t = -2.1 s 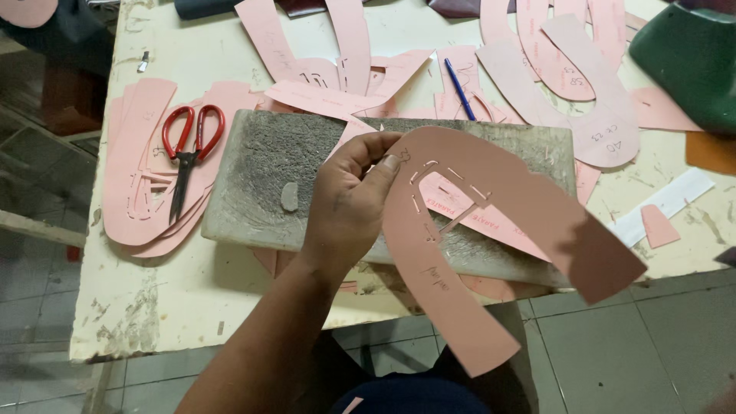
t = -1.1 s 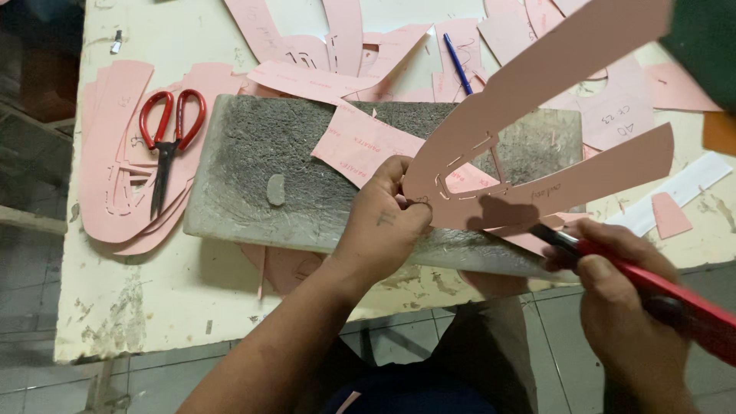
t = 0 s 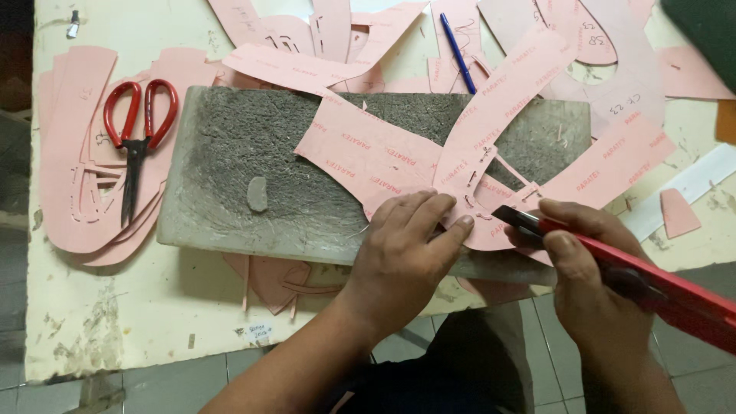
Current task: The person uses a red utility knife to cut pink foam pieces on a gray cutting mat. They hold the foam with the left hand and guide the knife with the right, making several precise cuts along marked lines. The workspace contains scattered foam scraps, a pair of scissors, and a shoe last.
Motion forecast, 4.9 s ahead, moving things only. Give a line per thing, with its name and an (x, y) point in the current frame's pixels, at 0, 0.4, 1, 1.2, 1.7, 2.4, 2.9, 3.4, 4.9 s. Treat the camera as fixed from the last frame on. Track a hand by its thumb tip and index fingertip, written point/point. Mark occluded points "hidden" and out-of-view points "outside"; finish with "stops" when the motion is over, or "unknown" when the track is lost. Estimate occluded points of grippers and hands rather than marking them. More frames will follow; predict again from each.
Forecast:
pink U-shaped shoe pattern piece: (563, 193) (566, 166) (550, 148) (554, 149) (553, 150) (554, 147) (557, 147) (556, 149) (559, 152)
red utility knife: (638, 279) (596, 235) (618, 242) (607, 252) (598, 252) (590, 258) (589, 259) (594, 259) (601, 256)
left hand: (451, 244)/(464, 219) (461, 239)/(463, 216) (484, 232)/(474, 225) (484, 233)/(474, 226) (482, 235)/(472, 232) (481, 232)/(471, 234) (485, 232)/(474, 229) (484, 234)/(473, 234) (486, 236)/(473, 236)
right hand: (562, 240)/(553, 216) (521, 198)/(513, 183) (540, 204)/(533, 189) (532, 210)/(524, 197) (526, 206)/(522, 197) (520, 212)/(517, 201) (516, 220)/(516, 200) (521, 219)/(521, 204) (519, 227)/(522, 205)

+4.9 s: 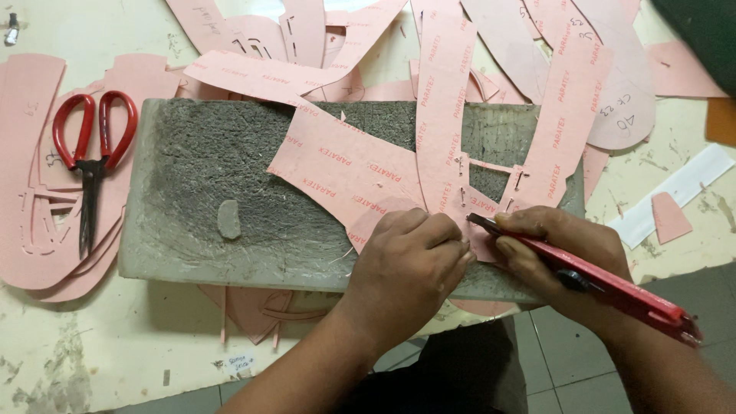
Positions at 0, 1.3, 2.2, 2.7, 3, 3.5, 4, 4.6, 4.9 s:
pink U-shaped shoe pattern piece: (545, 173) (548, 167) (549, 165) (548, 165) (549, 165) (553, 169) (563, 180) (578, 172) (568, 157)
red utility knife: (589, 276) (601, 269) (603, 267) (605, 269) (605, 270) (613, 252) (616, 246) (659, 241) (685, 306)
left hand: (472, 260)/(459, 259) (476, 260)/(462, 257) (474, 259)/(463, 256) (473, 260)/(461, 259) (474, 260)/(461, 259) (454, 202)/(406, 159) (470, 215)/(447, 161) (451, 208)/(453, 190) (440, 206)/(442, 191)
right hand: (505, 245)/(508, 222) (509, 250)/(503, 223) (517, 249)/(506, 222) (513, 254)/(507, 229) (517, 255)/(504, 226) (523, 247)/(511, 222) (519, 240)/(504, 219) (584, 222)/(571, 202) (608, 256)/(592, 236)

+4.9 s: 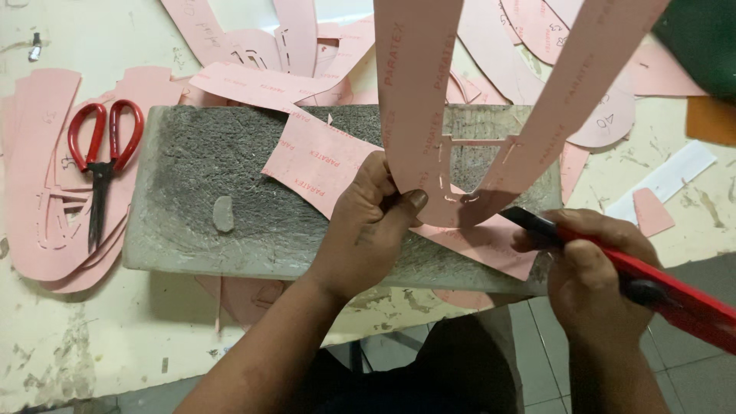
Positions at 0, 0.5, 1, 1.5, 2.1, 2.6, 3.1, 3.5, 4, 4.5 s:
pink U-shaped shoe pattern piece: (534, 147) (514, 171) (513, 171) (513, 171) (513, 173) stops
red utility knife: (644, 283) (560, 254) (552, 251) (545, 256) (549, 253) (552, 256) (526, 272) (539, 263) (549, 251) (547, 246)
left hand: (419, 196)/(421, 182) (427, 203)/(406, 146) (428, 203)/(389, 139) stops
right hand: (575, 239)/(560, 222) (492, 220)/(486, 201) (483, 218)/(479, 204) (476, 222)/(472, 208) (482, 221)/(475, 207) (485, 220)/(478, 209) (468, 228)/(470, 215) (471, 224)/(470, 216) (478, 221)/(474, 207) (471, 226)/(467, 212)

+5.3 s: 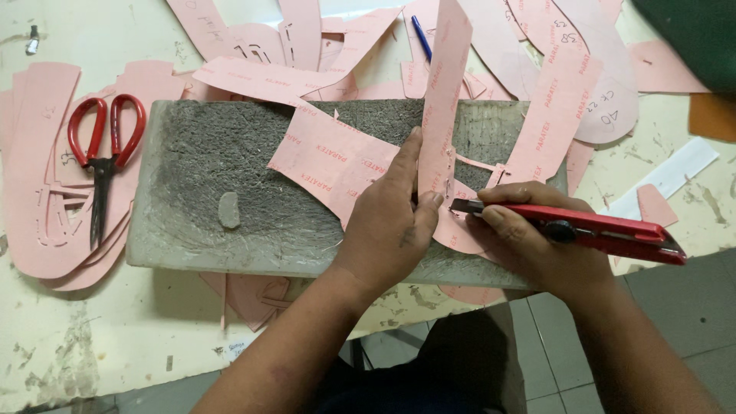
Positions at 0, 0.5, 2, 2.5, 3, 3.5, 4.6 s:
pink U-shaped shoe pattern piece: (527, 169) (526, 172) (506, 137) (524, 152) (459, 78) (438, 69) (505, 116)
red utility knife: (573, 229) (566, 248) (541, 253) (580, 242) (585, 278) (583, 266) (643, 353)
left hand: (434, 197)/(414, 127) (434, 199)/(412, 129) (422, 180)/(421, 165) (432, 201)/(436, 147) (414, 187)/(420, 178) (425, 212)/(438, 204) (420, 245)/(427, 224)
right hand: (492, 211)/(485, 203) (487, 224)/(483, 208) (472, 230)/(473, 201) (526, 212)/(516, 188) (541, 243)/(517, 201) (547, 226)/(521, 186) (595, 309)/(583, 255)

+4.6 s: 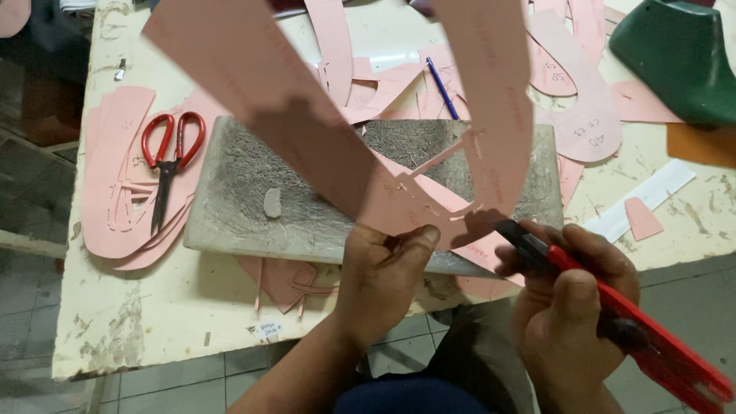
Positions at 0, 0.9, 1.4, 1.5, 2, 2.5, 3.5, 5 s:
pink U-shaped shoe pattern piece: (503, 129) (549, 172) (408, 159) (397, 150) (431, 149) (458, 142) (457, 145) (461, 148)
red utility knife: (623, 320) (591, 295) (533, 345) (581, 337) (582, 336) (537, 255) (513, 272) (516, 274)
left hand: (433, 233)/(439, 218) (433, 241)/(416, 194) (427, 233)/(436, 221) (412, 233)/(418, 210) (423, 238)/(427, 212) (419, 210)/(417, 160) (425, 205)/(425, 164) (419, 207)/(425, 169)
right hand: (580, 281)/(572, 244) (519, 268)/(503, 254) (473, 292)/(476, 257) (507, 286)/(509, 258) (501, 281)/(509, 255) (475, 229)/(475, 207) (458, 239)/(458, 218) (457, 244)/(458, 219)

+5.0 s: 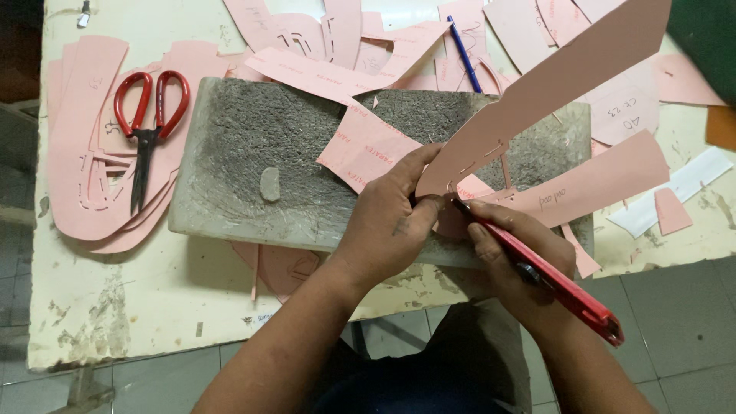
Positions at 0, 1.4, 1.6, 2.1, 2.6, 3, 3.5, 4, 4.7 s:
pink U-shaped shoe pattern piece: (490, 127) (492, 135) (492, 135) (491, 133) (488, 135) (488, 136) (486, 136) (487, 136) (467, 112)
red utility knife: (541, 269) (555, 257) (553, 261) (554, 262) (556, 257) (560, 259) (553, 265) (560, 253) (589, 274)
left hand: (438, 192)/(446, 149) (436, 198)/(443, 147) (437, 197)/(447, 152) (437, 197)/(448, 152) (437, 200)/(440, 155) (435, 200)/(440, 155) (436, 200)/(439, 153) (437, 198)/(442, 156) (426, 195)/(427, 169)
right hand: (476, 233)/(478, 205) (480, 230)/(481, 205) (484, 234)/(482, 206) (482, 236)/(480, 210) (483, 231)/(479, 206) (489, 237)/(482, 210) (481, 241)/(473, 215) (482, 234)/(478, 210) (517, 232)/(518, 210)

